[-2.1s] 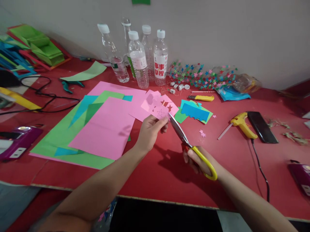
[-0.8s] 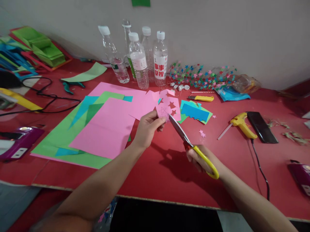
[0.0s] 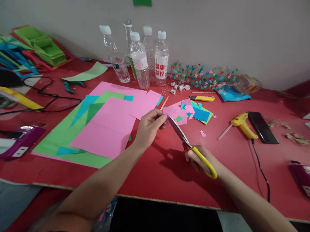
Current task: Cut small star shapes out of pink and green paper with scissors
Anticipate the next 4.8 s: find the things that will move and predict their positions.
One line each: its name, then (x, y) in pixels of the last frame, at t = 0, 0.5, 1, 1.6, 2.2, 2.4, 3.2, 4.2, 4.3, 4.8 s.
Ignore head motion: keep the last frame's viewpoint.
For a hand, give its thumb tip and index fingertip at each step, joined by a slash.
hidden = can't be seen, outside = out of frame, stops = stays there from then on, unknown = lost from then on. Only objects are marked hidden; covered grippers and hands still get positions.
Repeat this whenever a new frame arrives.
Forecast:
small pink paper with star cutouts: (180, 112) (180, 112) (180, 112) (180, 114) (180, 115) (180, 115) (176, 107) (178, 109) (177, 107) (174, 107)

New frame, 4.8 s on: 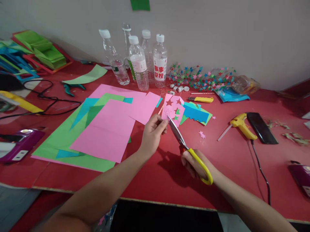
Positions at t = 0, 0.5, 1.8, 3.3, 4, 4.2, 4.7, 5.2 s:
small pink paper with star cutouts: (173, 110) (175, 110) (175, 124) (176, 124) (176, 125) (178, 126) stops
right hand: (180, 151)/(185, 165) (183, 151)/(190, 163) (186, 153)/(188, 163) (187, 152)/(192, 162) (186, 152)/(191, 163) (186, 154)/(189, 164) stops

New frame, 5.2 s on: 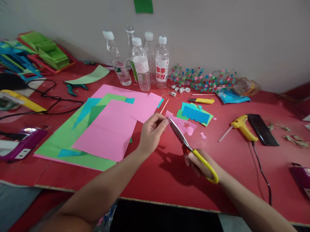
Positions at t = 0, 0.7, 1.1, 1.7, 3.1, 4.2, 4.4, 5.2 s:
yellow-handled scissors: (191, 150) (190, 150) (190, 150) (206, 134) (217, 127) (207, 137) (207, 137) (198, 146)
small pink paper with star cutouts: (182, 125) (183, 124) (182, 123) (181, 128) (193, 133) (188, 138) (188, 137) (160, 114)
left hand: (167, 120)/(166, 125) (169, 120)/(168, 124) (168, 120)/(168, 124) (173, 122)/(171, 127) (188, 130)/(185, 127) (191, 138)/(188, 141) (192, 139)/(189, 140) (164, 118)/(165, 123)
right hand: (187, 154)/(189, 166) (183, 153)/(187, 167) (183, 154)/(188, 167) (194, 138)/(198, 149) (200, 132)/(206, 140) (193, 141)/(197, 146) (191, 142)/(197, 149) (191, 153)/(196, 158)

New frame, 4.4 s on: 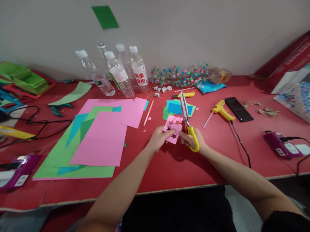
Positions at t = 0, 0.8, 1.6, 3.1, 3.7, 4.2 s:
yellow-handled scissors: (189, 125) (182, 134) (178, 139) stops
small pink paper with star cutouts: (173, 129) (142, 114) (148, 120) stops
left hand: (176, 129)/(175, 132) (146, 117)/(148, 121) (152, 122)/(155, 127) stops
right hand: (176, 132)/(183, 137) (176, 141)/(183, 145) (175, 147)/(180, 153) (173, 146)/(184, 153) stops

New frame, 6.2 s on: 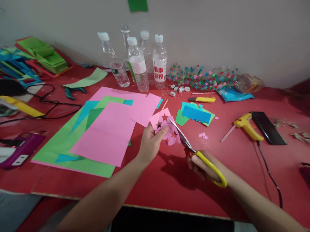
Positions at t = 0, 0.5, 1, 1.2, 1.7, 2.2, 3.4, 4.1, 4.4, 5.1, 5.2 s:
small pink paper with star cutouts: (165, 126) (166, 125) (166, 125) (165, 124) (166, 121) (165, 114) (163, 117) (161, 116) (162, 117) (164, 120) (163, 120)
left hand: (167, 125)/(168, 128) (168, 125)/(169, 132) (168, 125)/(170, 131) (167, 124)/(168, 130) (169, 124)/(167, 121) (167, 122)/(165, 126) (163, 124)/(157, 129) (164, 121)/(162, 129) (164, 123)/(162, 129) (164, 125)/(160, 132) (165, 125)/(160, 132)
right hand: (190, 156)/(192, 169) (185, 155)/(189, 169) (184, 156)/(190, 169) (186, 157)/(194, 168) (186, 155)/(195, 166) (185, 154)/(195, 164) (190, 160)/(203, 167) (190, 159)/(196, 168) stops

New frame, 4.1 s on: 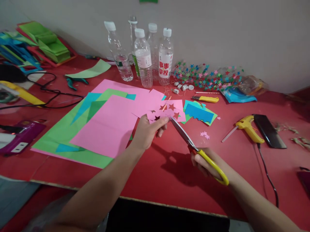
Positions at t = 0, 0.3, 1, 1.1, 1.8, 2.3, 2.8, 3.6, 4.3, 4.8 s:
small pink paper with star cutouts: (166, 111) (167, 113) (168, 116) (168, 116) (168, 115) (168, 113) (169, 112) (171, 112) (170, 111) (169, 105)
left hand: (168, 117)/(166, 125) (169, 119)/(166, 125) (169, 121)/(164, 128) (169, 121)/(164, 128) (169, 121)/(164, 128) (165, 118)/(164, 125) (169, 119)/(168, 128) (172, 120)/(172, 128) (169, 117)/(167, 124) (169, 117)/(166, 120)
right hand: (193, 156)/(197, 166) (194, 158)/(198, 167) (194, 158)/(199, 168) (193, 158)/(199, 167) (193, 157)/(202, 167) (193, 156)/(196, 167) (192, 154)/(192, 167) (186, 153)/(189, 167) (189, 153)/(194, 165) (188, 153)/(196, 164)

